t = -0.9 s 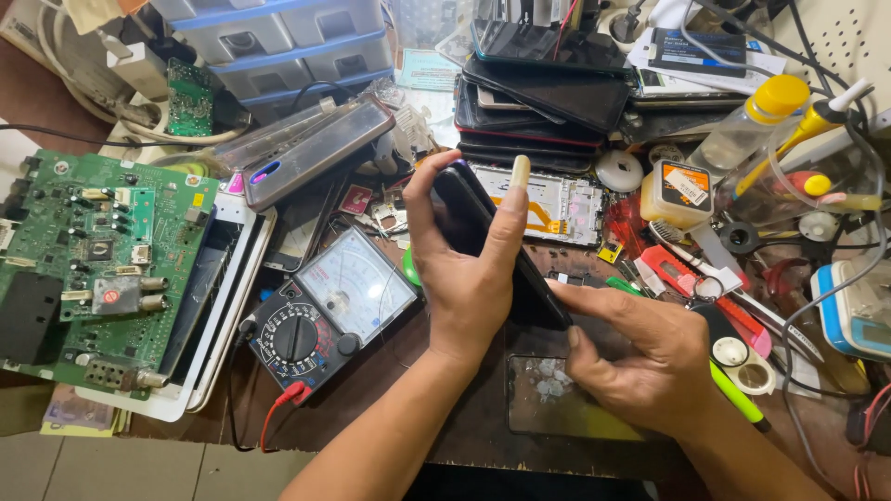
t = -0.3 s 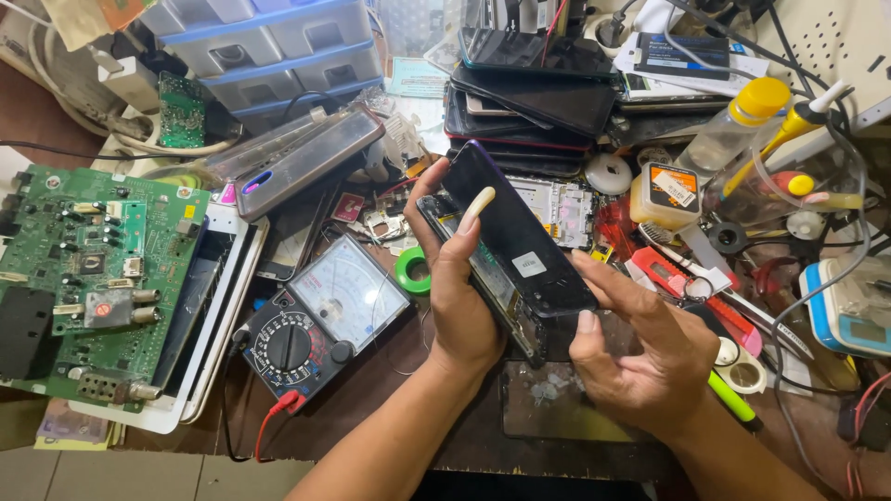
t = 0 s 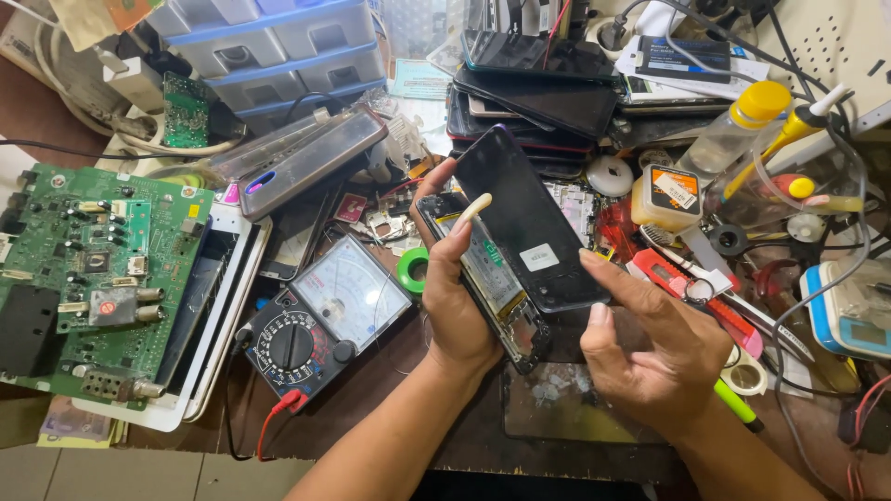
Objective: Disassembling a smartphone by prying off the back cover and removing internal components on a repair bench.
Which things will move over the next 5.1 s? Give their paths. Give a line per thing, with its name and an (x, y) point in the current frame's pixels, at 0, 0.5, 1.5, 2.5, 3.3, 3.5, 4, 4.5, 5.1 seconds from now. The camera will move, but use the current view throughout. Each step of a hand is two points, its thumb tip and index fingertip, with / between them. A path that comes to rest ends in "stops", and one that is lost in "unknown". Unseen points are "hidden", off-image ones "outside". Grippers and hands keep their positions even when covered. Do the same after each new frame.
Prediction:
black phone back cover: (526, 223) (555, 221) (587, 340) (590, 275) (586, 276) (585, 276) (584, 276) (582, 273) (568, 254)
smartphone body with battery: (486, 283) (489, 287) (528, 320) (535, 312) (534, 310) (535, 311) (532, 311) (533, 311) (528, 302)
left hand: (471, 226)/(453, 166) (475, 229)/(464, 171) (581, 309)/(609, 253) (563, 291)/(562, 222) (562, 291)/(563, 226) (562, 290)/(564, 227) (559, 290)/(560, 226) (559, 289)/(557, 224) (548, 270)/(531, 210)
right hand: (607, 299)/(600, 265) (643, 274)/(635, 228) (638, 248)/(632, 211) (624, 259)/(628, 219) (619, 260)/(624, 221) (619, 260)/(624, 221) (619, 259)/(619, 219) (621, 259)/(622, 221) (592, 315)/(641, 208)

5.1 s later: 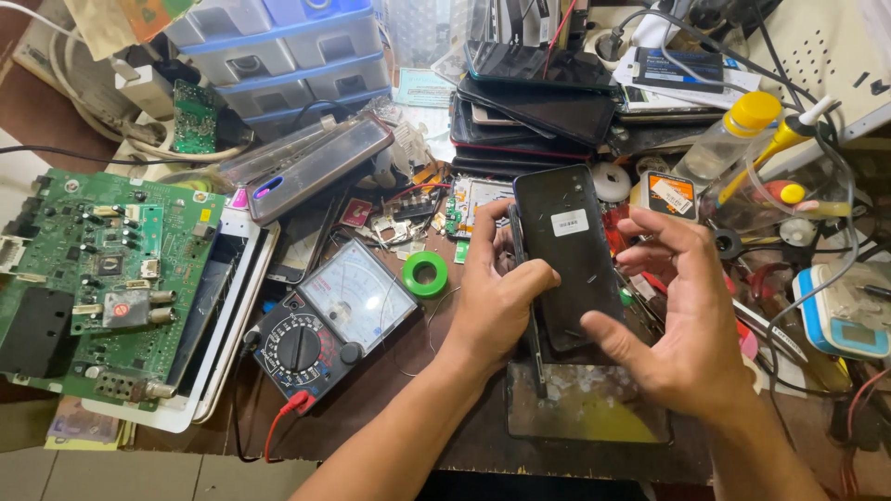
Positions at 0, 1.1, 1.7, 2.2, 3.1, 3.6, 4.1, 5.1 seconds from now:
black phone back cover: (568, 256) (593, 228) (589, 232) (521, 228) (552, 215) stops
smartphone body with battery: (529, 303) (513, 295) (455, 283) (440, 279) (496, 287) (505, 287) (551, 254) (554, 357)
left hand: (548, 272)/(532, 214) (525, 233)/(512, 208) (434, 229)/(415, 203) (403, 225)/(394, 204) (459, 226)/(486, 187) (462, 243)/(480, 191) (445, 239)/(484, 171) (572, 402)/(581, 341)
right hand: (592, 315)/(638, 212) (599, 296)/(659, 192) (612, 298)/(659, 195) (562, 279)/(553, 164) (608, 272)/(599, 215) (577, 302)/(539, 289) (613, 282)/(602, 232) (597, 353)/(579, 300)

